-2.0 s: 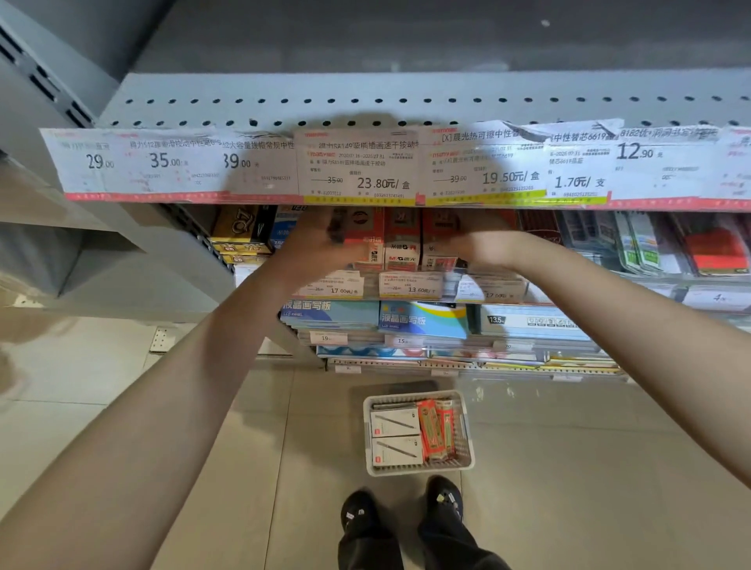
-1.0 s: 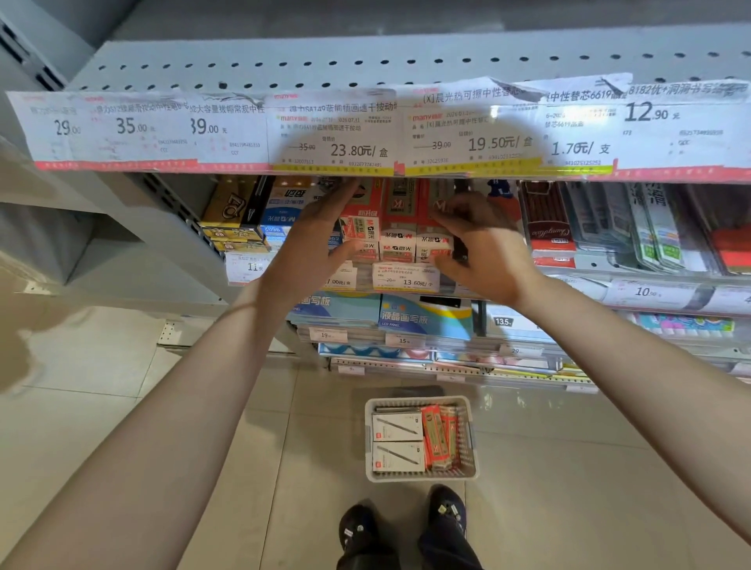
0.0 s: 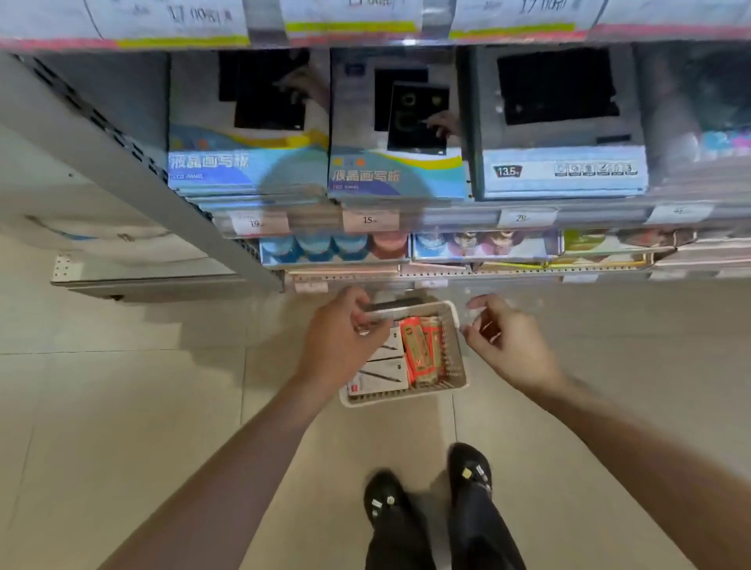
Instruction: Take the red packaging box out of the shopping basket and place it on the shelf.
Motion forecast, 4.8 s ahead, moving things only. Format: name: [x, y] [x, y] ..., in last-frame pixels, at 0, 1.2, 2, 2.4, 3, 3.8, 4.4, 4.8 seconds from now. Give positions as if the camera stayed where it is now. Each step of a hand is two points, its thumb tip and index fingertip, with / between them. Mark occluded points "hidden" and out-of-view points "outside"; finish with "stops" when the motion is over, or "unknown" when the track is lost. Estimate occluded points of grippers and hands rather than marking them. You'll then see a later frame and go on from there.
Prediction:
red M&G pen box: [415, 350] [420, 340] [415, 342] [411, 345] [413, 308] [377, 122] outside outside
red M&G pen box: [433, 346] [435, 339] [431, 341] [432, 339] [447, 294] [680, 56] outside outside
left hand: [391, 321]/[376, 306] [428, 339]/[406, 330] [426, 349]/[405, 338] [419, 343]/[406, 332] [413, 306]/[411, 289] outside outside outside
right hand: [466, 323]/[465, 309] [431, 344]/[438, 346] [433, 354]/[439, 353] [433, 345]/[436, 347] [443, 309]/[448, 296] outside/[594, 26] outside outside

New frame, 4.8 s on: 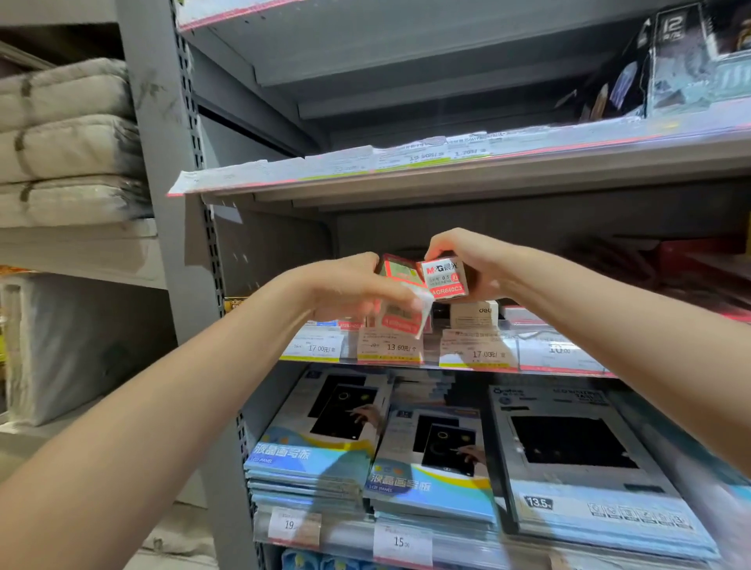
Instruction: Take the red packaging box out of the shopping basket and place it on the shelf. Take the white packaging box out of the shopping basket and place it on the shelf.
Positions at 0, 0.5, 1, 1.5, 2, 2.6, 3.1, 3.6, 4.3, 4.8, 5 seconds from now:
red M&G pen box: [399, 300] [389, 288] [378, 285] [377, 283] [378, 276] stops
red M&G pen box: [444, 277] [426, 285] [413, 283] [411, 282] [411, 275] stops
left hand: [422, 313]/[419, 293] [398, 271]/[392, 253] [387, 279]/[389, 275] [379, 287]/[381, 266] [374, 299]/[367, 271] outside outside outside outside outside outside
right hand: [422, 263]/[425, 270] [408, 269]/[412, 284] [402, 295]/[391, 266] [396, 283]/[389, 260] [421, 287]/[415, 258] outside outside outside outside outside outside

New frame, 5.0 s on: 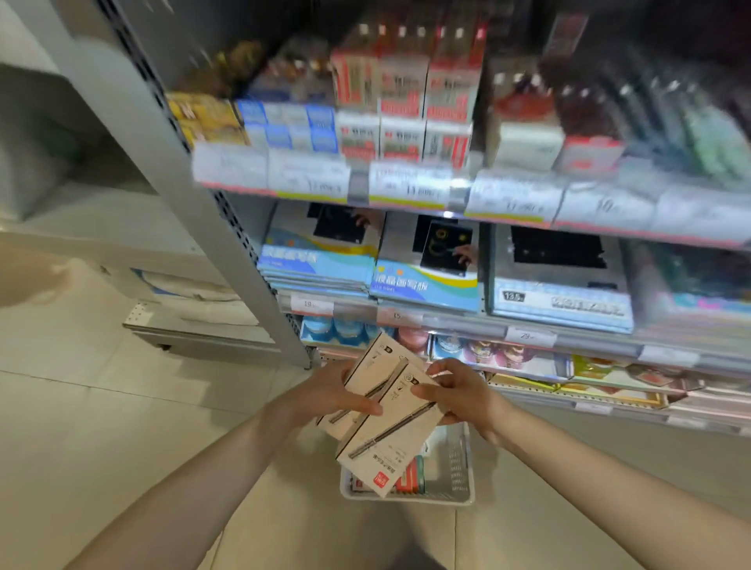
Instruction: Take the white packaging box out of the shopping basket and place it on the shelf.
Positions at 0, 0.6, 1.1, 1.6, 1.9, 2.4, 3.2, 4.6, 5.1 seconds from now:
white pen box: [371, 383] hidden hidden outside outside outside outside outside outside
white pen box: [392, 430] [247, 108] hidden hidden outside outside outside outside outside
left hand: [384, 413]/[386, 378] [232, 104]/[280, 171] outside outside outside outside outside [175, 155]/[155, 138] [354, 392]/[348, 381]
right hand: [412, 386]/[425, 377] [321, 228]/[360, 185] unknown

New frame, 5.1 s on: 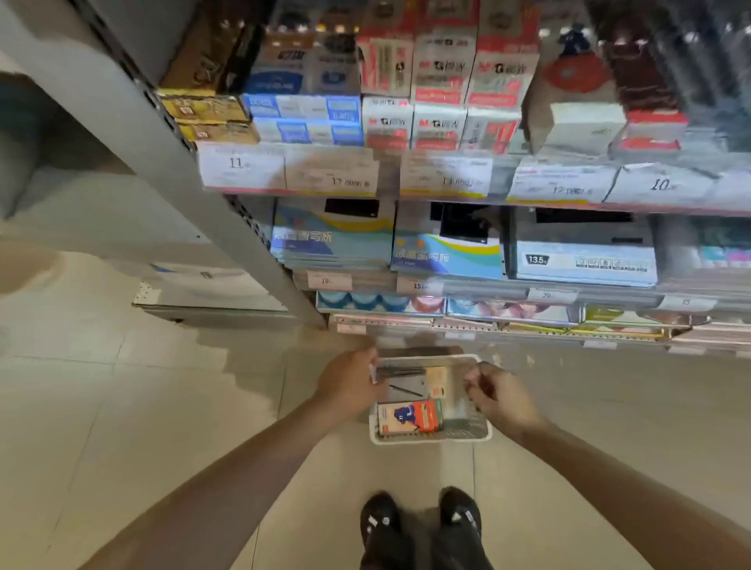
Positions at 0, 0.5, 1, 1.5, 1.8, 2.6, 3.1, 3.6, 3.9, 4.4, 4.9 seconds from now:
gray pen box: [405, 390] [405, 390] [405, 390] [411, 389] [410, 391] [441, 377] [473, 379] hidden hidden hidden hidden
left hand: [390, 377]/[382, 365] [403, 386]/[403, 372] [403, 387]/[404, 373] [403, 387]/[404, 372] [402, 387]/[404, 375] [404, 386]/[405, 377] [390, 369]/[392, 347] [192, 141]/[190, 84] unknown
right hand: [465, 384]/[464, 391] [449, 385]/[445, 381] [429, 379]/[428, 372] [425, 379]/[420, 377] [424, 376]/[420, 375] [455, 365]/[450, 360] [499, 344]/[490, 340] [666, 187]/[623, 185] unknown

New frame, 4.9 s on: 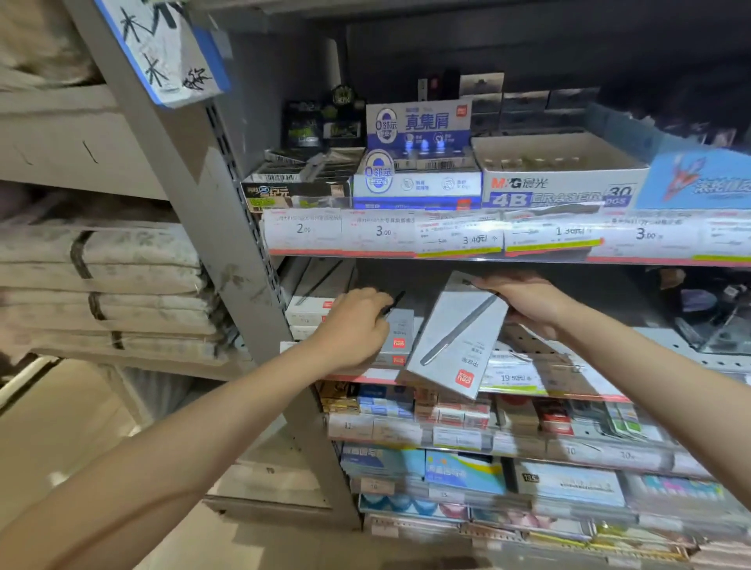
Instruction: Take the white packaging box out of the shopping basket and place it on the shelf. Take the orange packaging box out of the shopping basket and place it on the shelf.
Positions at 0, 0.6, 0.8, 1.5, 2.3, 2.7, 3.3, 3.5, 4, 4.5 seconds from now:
pair of gray pen boxes: [393, 326] [390, 351] [388, 352] [369, 340] [370, 328] stops
gray pen box: [458, 334] [394, 313] [392, 312] [373, 299] [375, 293] [377, 287] [369, 286] stops
left hand: [380, 316]/[389, 294] [379, 362]/[394, 297] [378, 366]/[393, 298] [357, 345]/[364, 293] [358, 327]/[349, 304] [374, 308]/[367, 278] [420, 462]/[411, 465] [427, 522]/[414, 524] outside outside
right hand: [470, 281]/[467, 285] [393, 272]/[396, 265] [395, 290]/[407, 262] [377, 349]/[381, 309] [373, 329]/[378, 302] [405, 325]/[409, 286] [497, 476]/[496, 485] [494, 536]/[494, 545] outside outside

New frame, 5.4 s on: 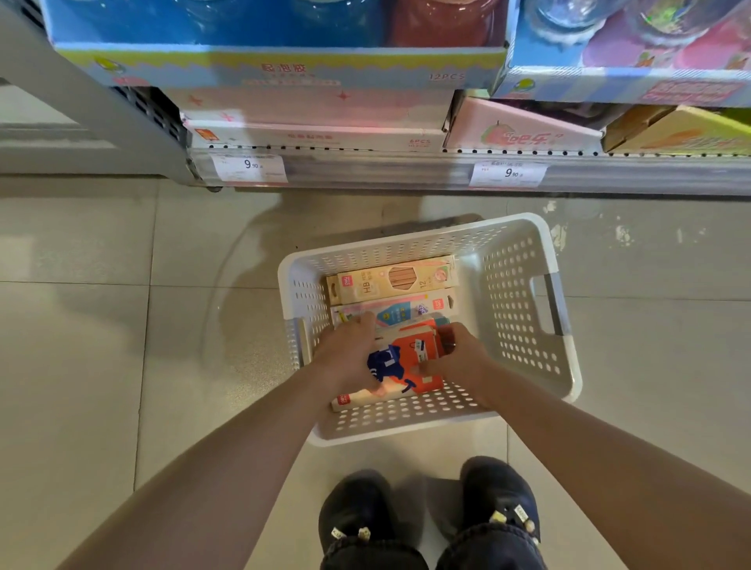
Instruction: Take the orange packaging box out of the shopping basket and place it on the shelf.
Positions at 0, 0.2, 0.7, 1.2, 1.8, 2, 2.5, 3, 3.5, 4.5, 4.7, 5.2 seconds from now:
orange and cream cartoon box: [387, 368] [386, 368] [369, 344] hidden hidden hidden hidden hidden hidden hidden hidden hidden
left hand: [384, 393]/[375, 332] [384, 392]/[379, 335] [389, 378]/[387, 327] unknown
right hand: [409, 374]/[429, 334] [417, 385]/[412, 341] [460, 320]/[440, 299] unknown

